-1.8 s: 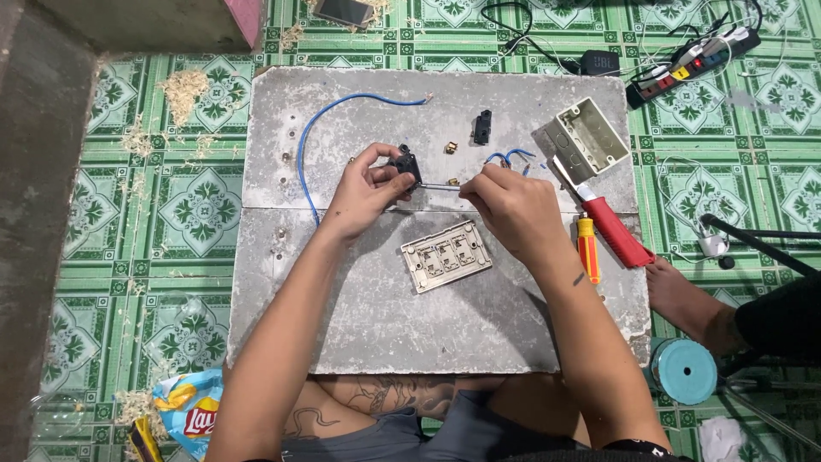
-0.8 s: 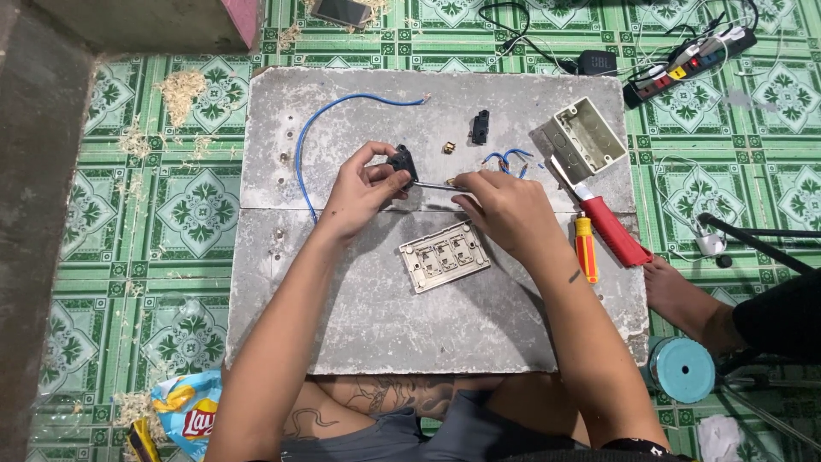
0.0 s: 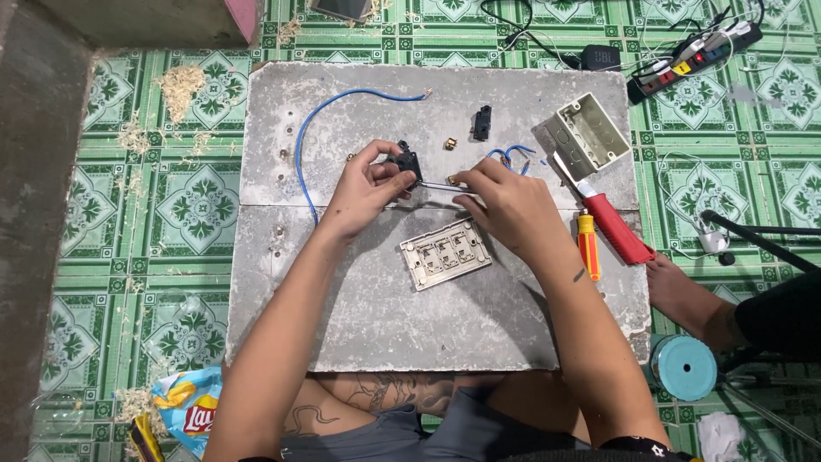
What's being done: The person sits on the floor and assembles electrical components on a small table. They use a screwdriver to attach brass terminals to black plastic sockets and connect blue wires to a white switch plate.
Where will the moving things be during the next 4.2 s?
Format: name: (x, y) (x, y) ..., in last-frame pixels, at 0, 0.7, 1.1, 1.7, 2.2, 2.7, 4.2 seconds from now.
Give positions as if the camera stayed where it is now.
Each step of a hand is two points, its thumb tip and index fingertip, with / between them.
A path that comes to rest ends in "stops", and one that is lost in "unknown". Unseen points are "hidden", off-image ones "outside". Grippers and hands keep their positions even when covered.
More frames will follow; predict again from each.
black plastic socket: (408, 166) (408, 166) (407, 165) (405, 166) (406, 166) (415, 174) (420, 204)
metal screwdriver shaft: (467, 190) (468, 188) (470, 186) (470, 184) (476, 182) (487, 183) (492, 190)
left hand: (413, 173)/(402, 155) (414, 172)/(403, 154) (413, 171)/(402, 154) (414, 173)/(399, 160) (415, 175)/(399, 163) (424, 188)/(411, 174) (398, 180)/(407, 183)
right hand: (461, 192)/(462, 184) (465, 188)/(467, 183) (468, 188)/(472, 185) (470, 187)/(478, 185) (473, 185)/(480, 181) (491, 186)/(485, 175) (433, 207)/(424, 191)

